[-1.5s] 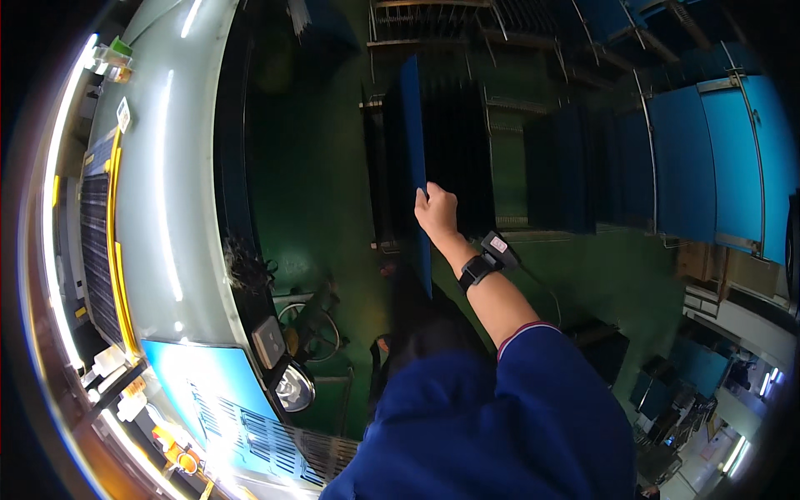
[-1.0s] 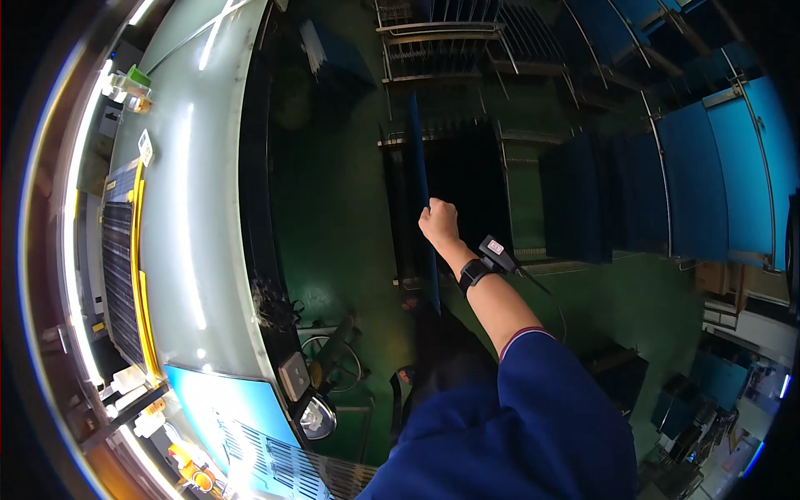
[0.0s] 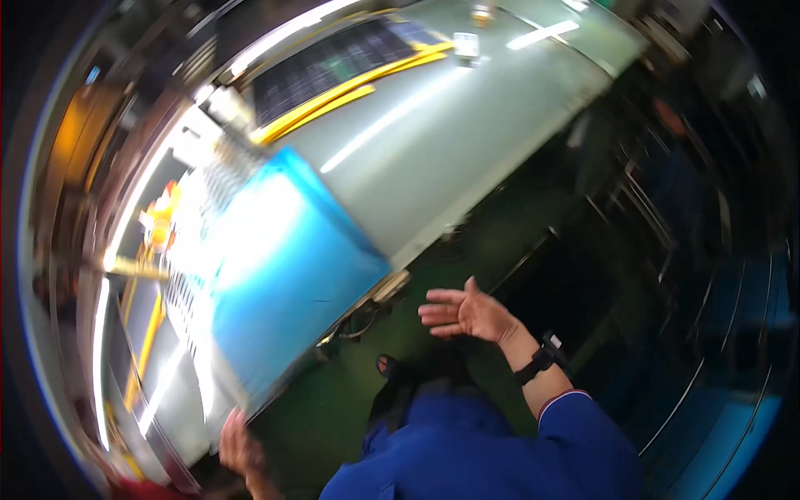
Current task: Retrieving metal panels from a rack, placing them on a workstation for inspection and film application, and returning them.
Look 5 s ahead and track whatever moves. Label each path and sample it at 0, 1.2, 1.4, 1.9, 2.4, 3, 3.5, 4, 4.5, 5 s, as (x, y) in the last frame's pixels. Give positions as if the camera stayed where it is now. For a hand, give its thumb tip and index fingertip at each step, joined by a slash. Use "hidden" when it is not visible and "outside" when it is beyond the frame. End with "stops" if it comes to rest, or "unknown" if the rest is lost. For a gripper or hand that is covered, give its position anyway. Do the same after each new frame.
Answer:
clear film with black pattern: (200, 281) (270, 293) (270, 291) (267, 287) (280, 288) (280, 285) (279, 277) (267, 268) stops
left hand: (239, 430)/(239, 417) (262, 403)/(250, 380) (264, 403)/(250, 378) (263, 402)/(248, 376) (270, 410)/(257, 386) (273, 414)/(260, 389) (270, 361)/(252, 341) (208, 261)/(196, 257) (206, 268)/(195, 266) (207, 269)/(195, 267)
right hand: (471, 276)/(430, 296) (375, 224)/(375, 211) (377, 222)/(377, 209) (376, 217)/(372, 203) (298, 166)/(294, 153) (298, 159)/(292, 153) (301, 162)/(295, 148) (336, 195)/(321, 168) (371, 270)/(337, 227) (358, 273)/(328, 239)

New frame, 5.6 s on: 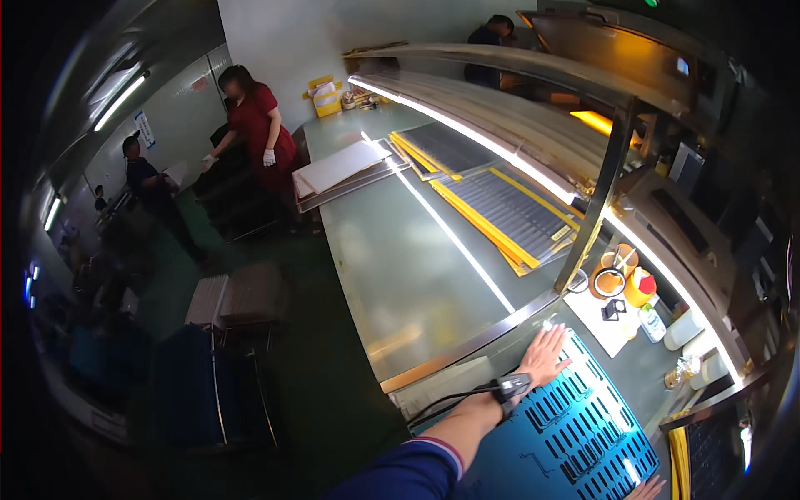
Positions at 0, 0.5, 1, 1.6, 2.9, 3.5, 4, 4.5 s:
blue metal panel: (569, 444) (569, 444) (511, 462) (510, 461) hidden hidden hidden outside
clear film with black pattern: (571, 441) (571, 441) (521, 457) (517, 454) hidden hidden hidden outside
left hand: (571, 363)/(566, 333) (445, 448)/(455, 416) (420, 472)/(412, 481) (436, 427)/(439, 428) (442, 451)/(458, 438) (443, 466)/(459, 450) outside (411, 493)/(421, 493)
right hand: (636, 494)/(653, 477) outside outside outside unknown

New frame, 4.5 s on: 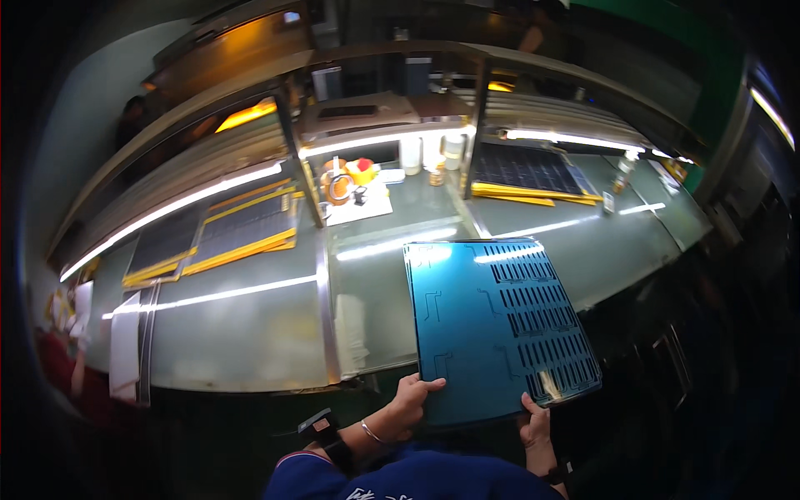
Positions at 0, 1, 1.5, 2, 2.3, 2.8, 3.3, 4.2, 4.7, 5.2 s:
blue metal panel: (498, 325) (261, 346) (270, 342) (340, 302) (340, 302) (340, 302) (340, 302) (261, 343) (260, 338) (260, 336)
clear film with black pattern: (500, 325) (262, 346) (272, 342) (350, 309) (350, 309) (350, 309) (350, 309) (267, 343) (264, 338) (259, 343)
blue metal panel: hidden hidden hidden hidden (603, 408) (594, 398) (611, 402) (624, 300) (454, 301) (440, 293)
left hand: (443, 379)/(445, 374) (192, 385)/(189, 376) (346, 423)/(341, 390) (325, 395)/(322, 368) (432, 403)/(442, 393) (465, 416)/(467, 409) (474, 445)/(473, 438) (253, 420)/(259, 424) (269, 405)/(279, 398) (265, 417)/(270, 412)
right hand: (522, 397)/(529, 380) (498, 403)/(499, 398) (502, 419)/(503, 414) (553, 425)/(554, 422) (589, 411)/(590, 409) (580, 404)/(580, 409) (607, 408)/(607, 410) (701, 321)/(703, 304) (505, 339)/(503, 338) (468, 356)/(463, 361)

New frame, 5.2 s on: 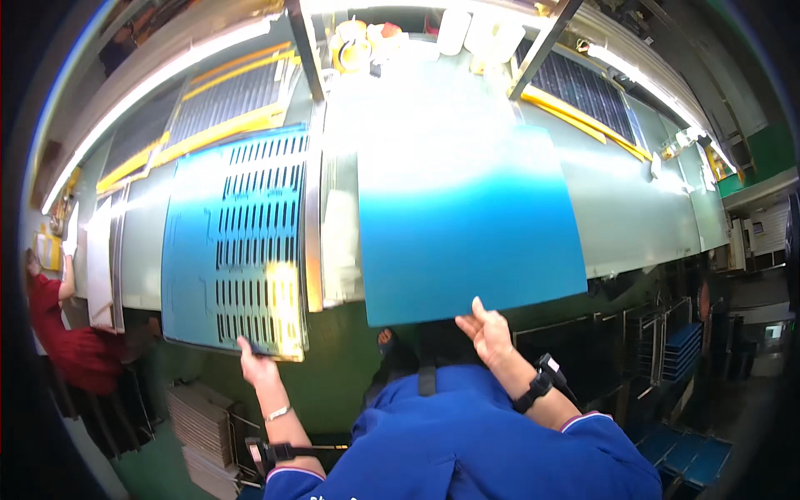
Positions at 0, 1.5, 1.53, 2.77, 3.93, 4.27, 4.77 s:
blue metal panel: (465, 219) (507, 264) (510, 271) (467, 199) (457, 187) stops
left hand: (238, 338)/(243, 330) (355, 252)/(347, 229) (354, 249)/(351, 232) (353, 170)/(349, 183) (313, 351)/(305, 330) (321, 343)/(311, 323) (314, 339)/(312, 328)
right hand: (478, 300)/(472, 303) (564, 319)/(548, 321) (574, 321)/(557, 322) (516, 274)/(519, 247) (324, 301)/(311, 296) (307, 284)/(291, 276) (326, 287)/(296, 289)

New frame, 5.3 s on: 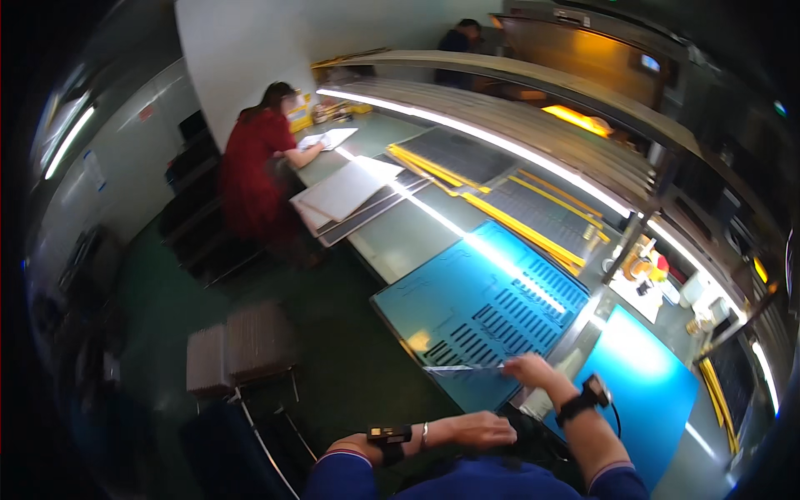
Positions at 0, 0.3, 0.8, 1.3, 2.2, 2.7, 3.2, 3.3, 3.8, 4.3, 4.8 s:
clear film with black pattern: (484, 310) (479, 231) (544, 369) (520, 383) (633, 406) (630, 405) (641, 399) (640, 400) (632, 401) (621, 401) (606, 389)
left hand: (496, 442)/(506, 438) (506, 364)/(504, 341) (433, 393)/(458, 407) (408, 404)/(413, 396) (547, 420)/(567, 398) (542, 428)/(563, 396) (541, 420)/(569, 392) (531, 421)/(560, 391) (522, 427)/(547, 396) (540, 427)/(573, 398) (534, 429)/(548, 407)
right hand: (507, 372)/(504, 371) (531, 285)/(524, 269) (480, 441)/(471, 422) (606, 472)/(580, 470) (660, 475)/(666, 466) (660, 474)/(667, 465) (674, 469)/(679, 455) (684, 449)/(686, 436) (690, 390)/(693, 382) (693, 395)/(695, 384) (684, 385)/(693, 378)

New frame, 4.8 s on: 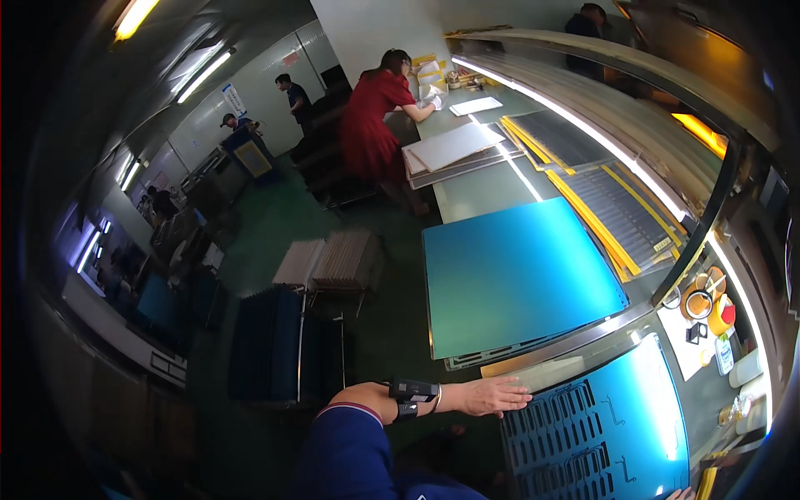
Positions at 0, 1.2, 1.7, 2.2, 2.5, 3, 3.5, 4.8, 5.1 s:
clear film with black pattern: (598, 431) (586, 457) (584, 452) (597, 456) (615, 452) stops
left hand: (499, 417)/(525, 404) (650, 352)/(657, 335) (647, 345)/(653, 317) (641, 359)/(650, 326) (519, 418)/(537, 392) (525, 413)/(533, 389) (535, 392)/(535, 384) (527, 387)/(518, 379) (512, 410)/(502, 405)
right hand: (675, 493)/(688, 492) outside outside outside outside outside outside outside outside

